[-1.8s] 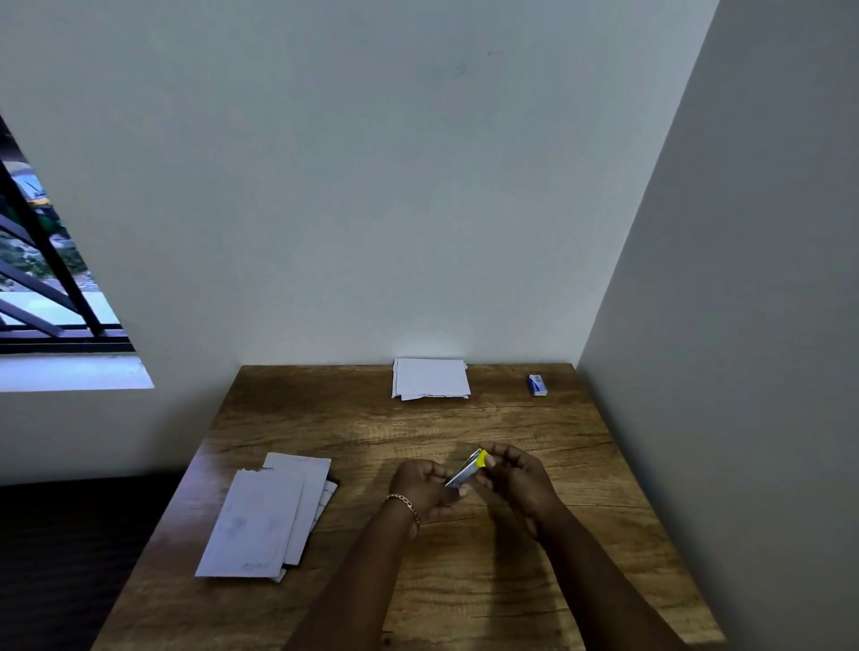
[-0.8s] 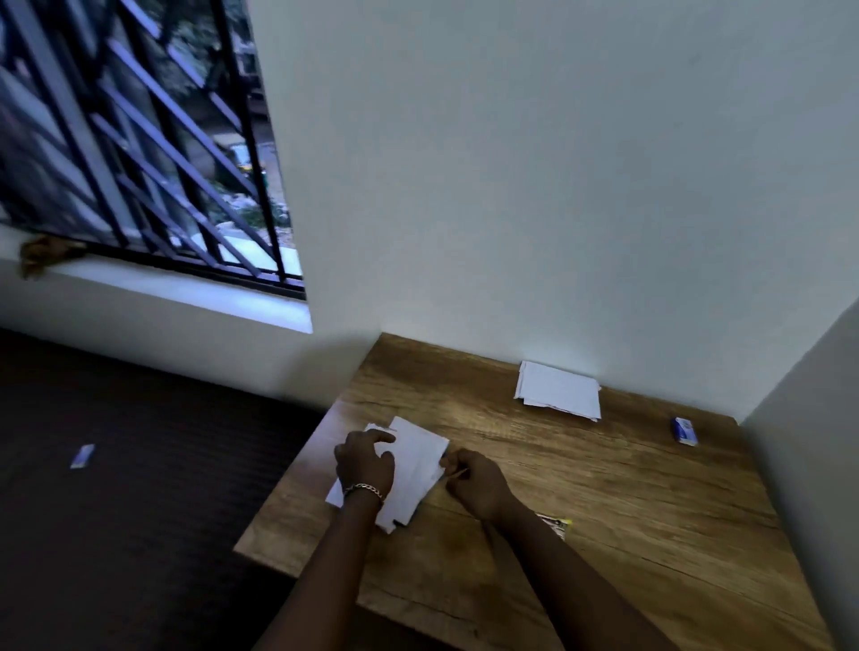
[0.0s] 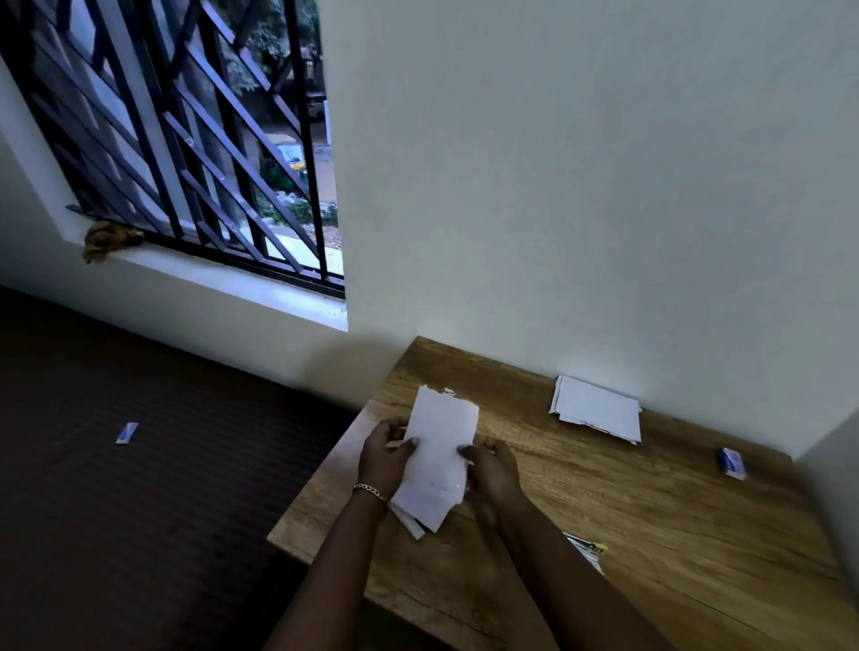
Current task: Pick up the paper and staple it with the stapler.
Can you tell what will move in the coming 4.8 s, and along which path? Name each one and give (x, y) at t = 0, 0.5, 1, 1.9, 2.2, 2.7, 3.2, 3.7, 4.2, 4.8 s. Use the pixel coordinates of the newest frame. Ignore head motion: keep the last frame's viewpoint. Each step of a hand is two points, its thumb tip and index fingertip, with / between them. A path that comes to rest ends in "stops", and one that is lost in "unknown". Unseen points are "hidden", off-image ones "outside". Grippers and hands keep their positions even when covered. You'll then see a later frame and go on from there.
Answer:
silver stapler with yellow tips: (585, 552) (585, 552) (575, 549) (633, 510) (640, 510) (650, 512) (654, 523) (700, 528) (708, 514) (686, 503)
small set of white paper sheets: (436, 455) (565, 433) (596, 430) (613, 417) (616, 424) (628, 429) (633, 438) (628, 450) (632, 487) (620, 405)
left hand: (417, 439)/(410, 425) (550, 457)/(532, 426) (578, 463)/(572, 429) (583, 448)/(584, 420) (582, 453)/(585, 419) (590, 457)/(590, 419) (593, 464)/(597, 430) (595, 472)/(588, 409) (618, 451)/(607, 477) (610, 453)/(609, 423)
right hand: (457, 451)/(467, 445) (575, 469)/(581, 465) (578, 580)/(597, 541) (616, 510)/(620, 483) (627, 501)/(625, 477) (635, 502)/(634, 477) (639, 509)/(635, 488) (658, 480)/(663, 495) (676, 477)/(678, 476) (684, 449)/(659, 476)

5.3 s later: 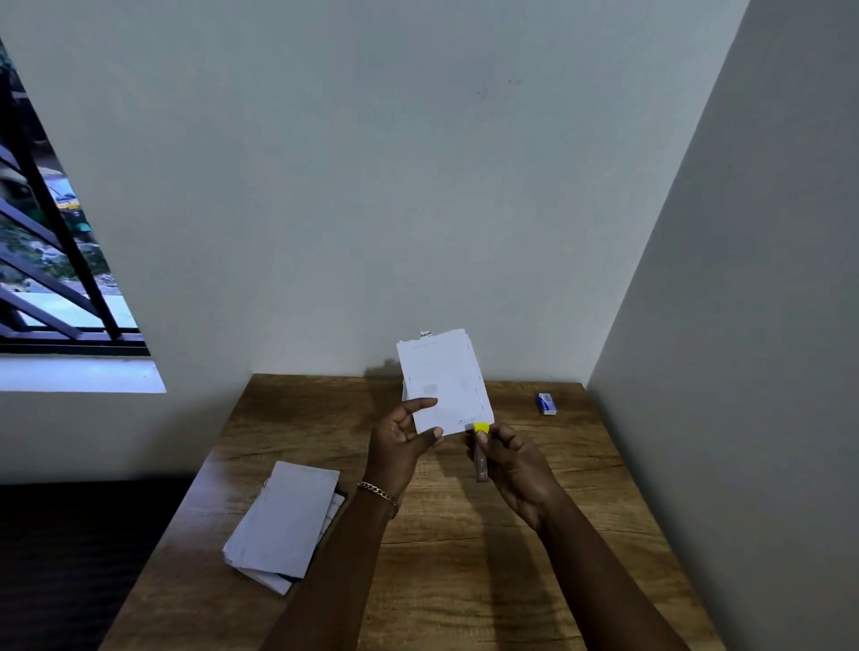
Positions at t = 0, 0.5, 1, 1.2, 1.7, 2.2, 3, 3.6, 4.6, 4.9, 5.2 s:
silver stapler with yellow tips: (481, 450) (487, 446) (489, 452) (493, 451) (497, 448) (499, 457) (496, 455) (499, 455) (507, 458) stops
small set of white paper sheets: (444, 383) (451, 381) (448, 383) (449, 385) (457, 418) (455, 421) (451, 395) (457, 397) (466, 396) (469, 397) (472, 401)
left hand: (442, 434)/(436, 403) (445, 432)/(439, 403) (443, 432)/(438, 402) (444, 434)/(438, 404) (445, 429)/(444, 426) (422, 406)/(434, 421) (445, 436)/(444, 415) (449, 437)/(447, 414) (455, 438)/(455, 417) stops
right hand: (478, 437)/(468, 423) (484, 436)/(479, 421) (489, 440)/(479, 425) (493, 438)/(482, 424) (498, 438)/(488, 426) (499, 442)/(487, 436) (495, 443)/(485, 432) (497, 444)/(489, 433) (503, 447)/(495, 437) stops

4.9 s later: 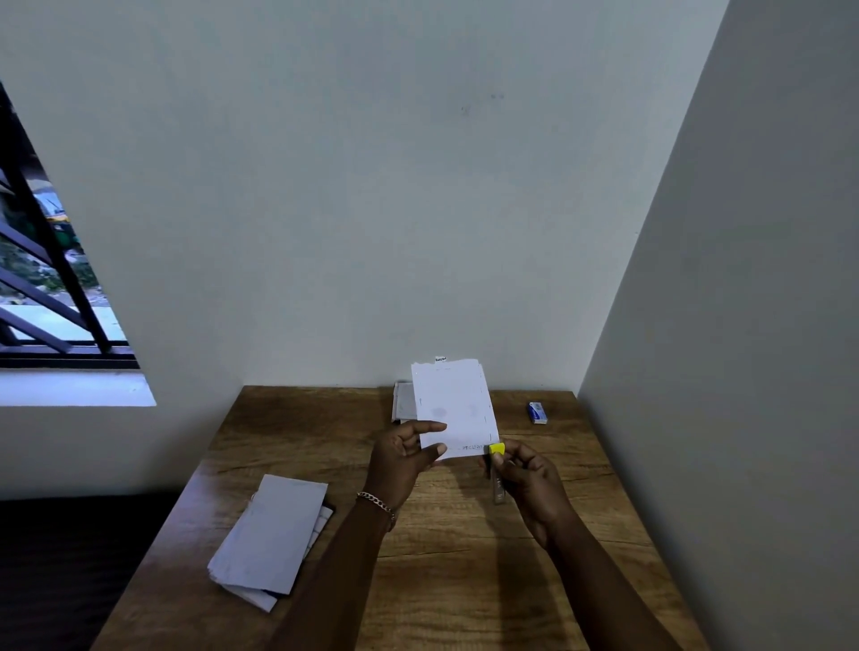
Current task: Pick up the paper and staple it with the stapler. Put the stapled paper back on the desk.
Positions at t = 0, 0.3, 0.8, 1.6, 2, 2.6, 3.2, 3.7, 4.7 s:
silver stapler with yellow tips: (497, 470) (497, 471) (485, 517) (481, 565) (481, 565) (481, 565) (481, 565) (481, 565) (480, 459)
small set of white paper sheets: (454, 408) (457, 412) (459, 421) (449, 433) (453, 406) (438, 390) (435, 389) (434, 397) (434, 397)
left hand: (443, 450)/(443, 428) (444, 453)/(444, 430) (443, 451)/(430, 412) (417, 427)/(424, 411) (425, 429)/(414, 408) (419, 418)/(407, 393) (403, 425)/(401, 403) (434, 506)/(430, 514) (497, 466)/(465, 450)
right hand: (491, 461)/(485, 447) (493, 460)/(486, 449) (467, 532)/(475, 518) (481, 434)/(484, 424) (480, 419)/(491, 412) (463, 420)/(463, 397) (454, 427)/(455, 393) (458, 522)/(461, 500) (485, 474)/(490, 475)

